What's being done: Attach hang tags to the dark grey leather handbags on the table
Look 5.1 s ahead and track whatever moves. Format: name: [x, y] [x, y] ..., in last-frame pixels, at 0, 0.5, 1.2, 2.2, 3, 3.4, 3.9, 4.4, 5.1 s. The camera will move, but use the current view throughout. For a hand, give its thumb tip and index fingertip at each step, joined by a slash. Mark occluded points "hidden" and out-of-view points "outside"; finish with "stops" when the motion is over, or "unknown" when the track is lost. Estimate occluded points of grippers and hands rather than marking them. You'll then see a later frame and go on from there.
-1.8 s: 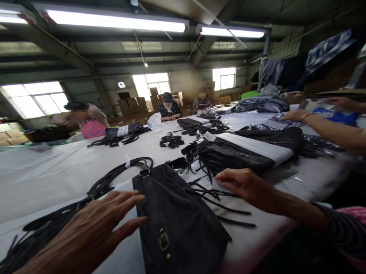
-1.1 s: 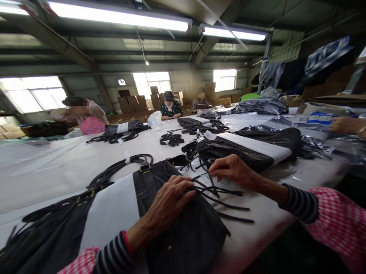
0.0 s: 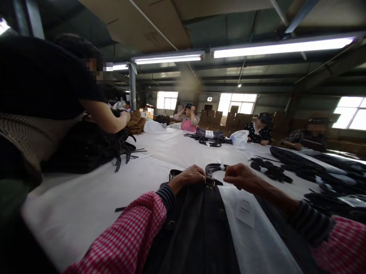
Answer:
long white hang tag: [245, 209] [245, 210] [245, 207] [221, 208] [214, 213] [222, 192] [221, 195] [215, 199] [215, 198]
left hand: [206, 181]/[206, 183] [206, 185]/[213, 178] [206, 172]/[206, 174] [219, 190]/[217, 191] [215, 185]/[212, 186] [215, 178]/[214, 180] [216, 179]/[214, 181] [214, 180]/[213, 183] [214, 181]/[212, 184]
right hand: [223, 179]/[227, 182] [220, 183]/[225, 188] [224, 192]/[220, 188] [225, 198]/[221, 197] [213, 197]/[212, 201] [218, 182]/[218, 186] [214, 179]/[216, 186] [215, 175]/[216, 183] [213, 178]/[215, 186]

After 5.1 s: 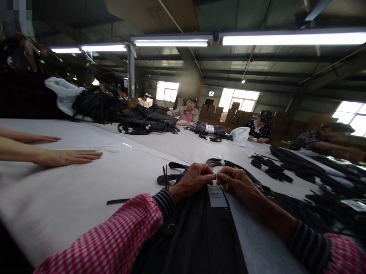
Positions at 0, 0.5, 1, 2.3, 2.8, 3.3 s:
long white hang tag: [217, 196] [217, 194] [215, 195] [212, 188] hidden hidden
left hand: [217, 177]/[214, 180] [214, 177]/[214, 179] [216, 176]/[214, 180] [212, 170]/[208, 174] unknown
right hand: [217, 174]/[218, 182] [215, 175]/[216, 180] [213, 175]/[215, 181] [216, 183]/[214, 177] [222, 228]/[213, 208] outside

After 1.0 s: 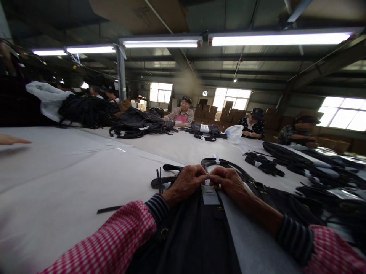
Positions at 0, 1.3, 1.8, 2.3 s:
left hand: [210, 176]/[208, 180] [206, 171]/[202, 175] unknown
right hand: [206, 176]/[209, 182] [209, 183]/[208, 177] [215, 229]/[206, 210] outside

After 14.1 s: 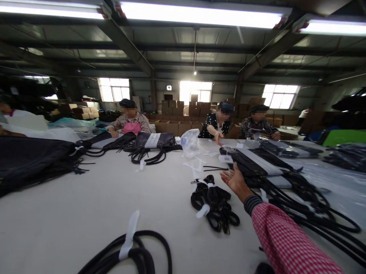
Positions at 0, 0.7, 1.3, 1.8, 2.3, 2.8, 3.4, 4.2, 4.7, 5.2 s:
small white barcode tag: hidden [227, 205] [243, 229] [244, 235] [246, 228] hidden hidden hidden hidden hidden
right hand: [235, 164]/[229, 167] [236, 200]/[232, 195] [251, 235]/[256, 232] [257, 248]/[252, 233] [262, 239]/[258, 236] unknown

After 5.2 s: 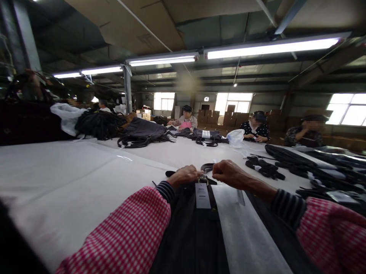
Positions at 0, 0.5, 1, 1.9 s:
right hand: [216, 177]/[218, 181] [217, 181]/[221, 183] [208, 180]/[211, 183] [205, 180]/[206, 184]

